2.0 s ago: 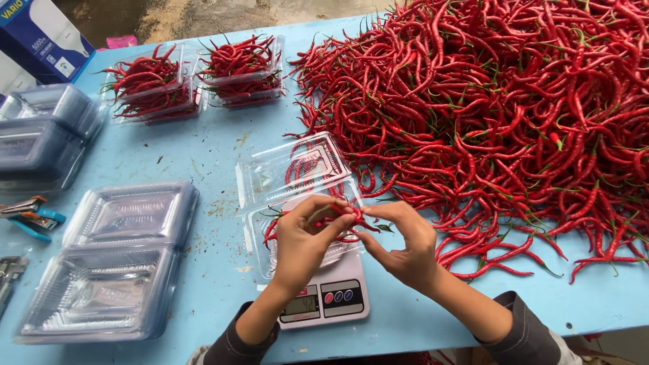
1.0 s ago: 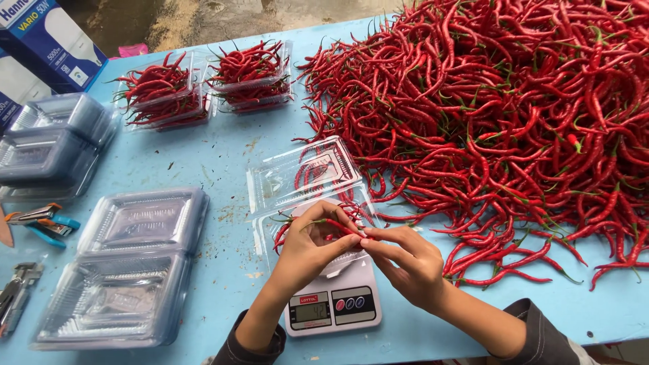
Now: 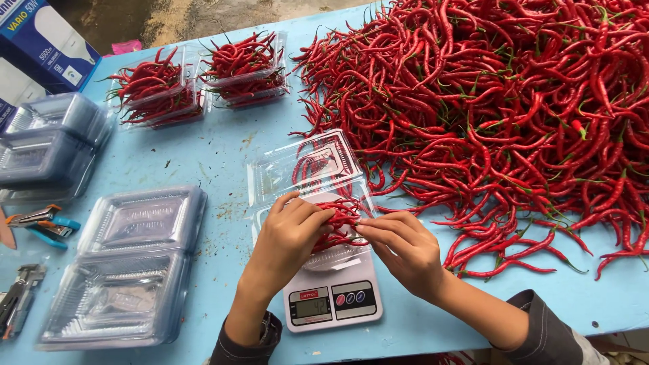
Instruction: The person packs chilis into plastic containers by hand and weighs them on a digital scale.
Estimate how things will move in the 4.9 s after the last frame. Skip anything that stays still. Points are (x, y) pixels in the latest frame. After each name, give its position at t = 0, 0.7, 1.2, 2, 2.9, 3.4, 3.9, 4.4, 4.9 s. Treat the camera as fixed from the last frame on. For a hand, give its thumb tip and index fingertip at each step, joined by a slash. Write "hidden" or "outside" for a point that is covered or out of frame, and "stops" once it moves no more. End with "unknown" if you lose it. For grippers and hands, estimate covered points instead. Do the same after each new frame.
small red chili: hidden hidden hidden hidden hidden hidden (393, 104) (389, 111) (374, 149)
left hand: (332, 220)/(333, 212) (335, 223)/(332, 220) (335, 219)/(329, 217) (340, 236)/(330, 229) (329, 217)/(328, 214) (373, 119)/(375, 101) (392, 98)/(389, 96) (388, 110)/(389, 104) (376, 150)/(378, 139)
right hand: (369, 229)/(358, 230) (366, 227)/(358, 227) (362, 234)/(356, 220) (362, 243)/(358, 236) (373, 223)/(368, 215) (399, 115)/(403, 98) (389, 106)/(394, 99) (388, 113)/(392, 106) (377, 158)/(385, 153)

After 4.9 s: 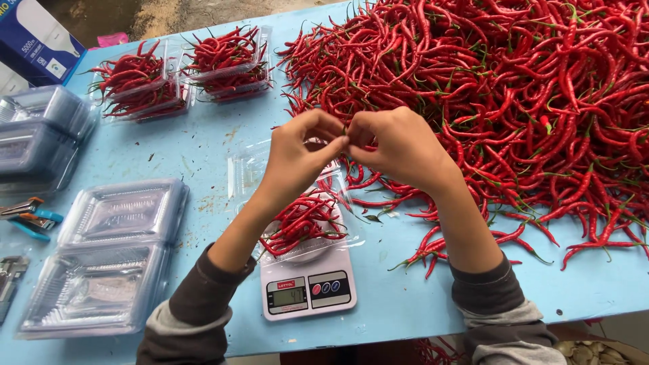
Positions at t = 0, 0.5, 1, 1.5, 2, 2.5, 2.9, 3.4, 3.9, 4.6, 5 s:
small red chili: (343, 140) (307, 205) (287, 204) (286, 207) (288, 205) hidden hidden hidden hidden hidden hidden
long curved red chili: hidden hidden hidden hidden hidden hidden hidden hidden hidden (422, 20) (410, 58)
left hand: (345, 141)/(346, 130) (302, 202)/(303, 198) (276, 219)/(277, 210) (274, 221)/(271, 211) (280, 215)/(277, 203) (302, 199)/(301, 188) (307, 166)/(303, 160) (371, 43)/(374, 38) (399, 45)/(400, 32) (396, 59)/(400, 58) (395, 90)/(405, 91)
right hand: (346, 149)/(354, 144) (317, 205)/(319, 198) (301, 208)/(306, 200) (300, 211)/(300, 205) (301, 206)/(303, 200) (330, 181)/(328, 173) (403, 141)/(403, 131) (422, 24)/(407, 20) (421, 38)/(407, 33) (416, 72)/(410, 63) (406, 102)/(407, 93)

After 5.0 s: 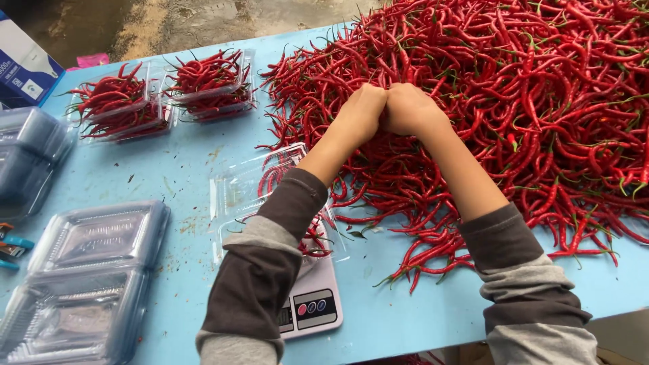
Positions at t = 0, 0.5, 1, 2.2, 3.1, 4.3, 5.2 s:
long curved red chili: (386, 81) (388, 125) (368, 164) (309, 207) (284, 233) (290, 240) hidden
slender red chili: hidden hidden hidden hidden hidden (356, 160) (266, 220)
left hand: (373, 111)/(382, 111) (368, 159)/(374, 154) (356, 179)/(358, 177) (277, 200)/(283, 207) (259, 240)/(253, 238) (267, 249)/(270, 248) (216, 222)/(214, 226)
right hand: (384, 121)/(385, 113) (390, 166)/(389, 155) (380, 179)/(375, 172) (361, 195)/(353, 192) (370, 173)/(371, 154) (380, 174)/(371, 164) (291, 213)/(285, 214)

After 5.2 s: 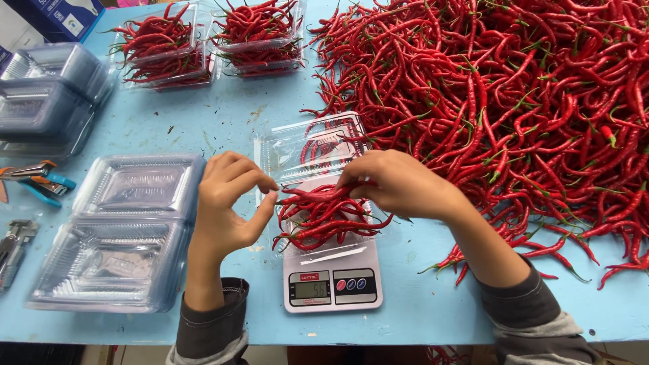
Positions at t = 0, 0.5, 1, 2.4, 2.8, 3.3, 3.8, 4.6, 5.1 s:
thin red chili: hidden hidden hidden hidden hidden hidden (417, 173) (369, 196) (337, 201)
left hand: (275, 192)/(273, 196) (309, 210)/(311, 199) (310, 209)/(312, 200) (420, 167)/(424, 170) (417, 157)/(424, 159) (412, 163)/(426, 163) (409, 159)/(417, 153) (389, 181)/(391, 174) (367, 169)/(378, 187)
right hand: (351, 191)/(344, 191) (330, 205)/(329, 199) (330, 187)/(329, 179) (436, 167)/(446, 159) (455, 165)/(450, 158) (462, 160)/(452, 157) (466, 156)/(459, 155) (389, 205)/(393, 199) (343, 205)/(353, 203)

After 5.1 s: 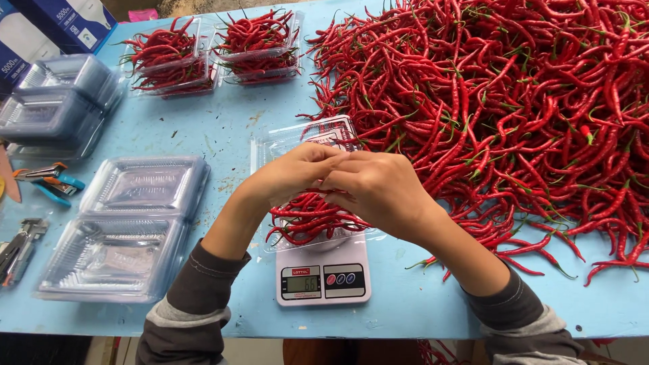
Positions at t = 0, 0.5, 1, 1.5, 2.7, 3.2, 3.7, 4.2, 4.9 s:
thin red chili: (320, 189) (316, 185) (308, 180) (308, 189) (311, 184) (311, 183) (310, 187) (313, 185) hidden
left hand: (349, 160)/(360, 177) (312, 201)/(332, 175) (294, 194)/(311, 178) (294, 198)/(300, 189) (292, 196)/(297, 192) (297, 193)/(305, 183) (300, 200)/(305, 184) (303, 195)/(308, 182) (357, 150)/(352, 146)
right hand: (325, 192)/(334, 189) (314, 187)/(330, 178) (323, 186)/(329, 173) (326, 198)/(327, 184) (331, 183)/(333, 176) (326, 183)/(327, 179) (325, 185)/(323, 181) (327, 185)/(324, 179) (431, 117)/(431, 112)

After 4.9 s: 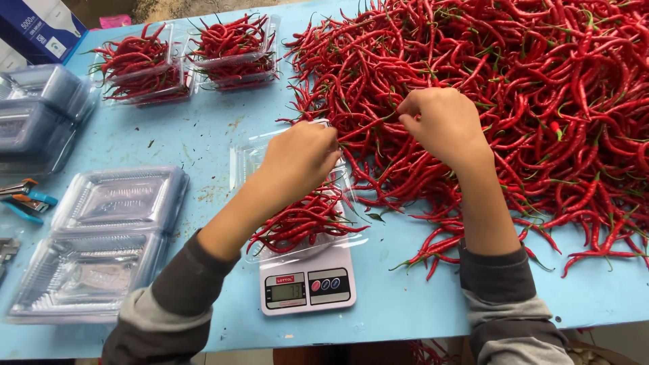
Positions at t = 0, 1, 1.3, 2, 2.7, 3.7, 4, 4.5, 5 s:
thick red chili with green stem: hidden (395, 104) (393, 97) (357, 109) (292, 152) (289, 225) (292, 228) hidden hidden
left hand: (332, 155)/(327, 151) (374, 122)/(377, 109) (386, 107)/(387, 97) (365, 125)/(361, 108) (275, 157)/(276, 145) (266, 224)/(260, 234) (276, 239)/(278, 223) (312, 134)/(306, 138) (288, 91)/(298, 92)
right hand: (404, 120)/(405, 115) (407, 114)/(408, 102) (400, 99)/(399, 86) (361, 114)/(365, 98) (307, 170)/(299, 144) (292, 235)/(292, 224) (292, 236)/(298, 220) (291, 189)/(298, 182) (243, 324)/(255, 314)

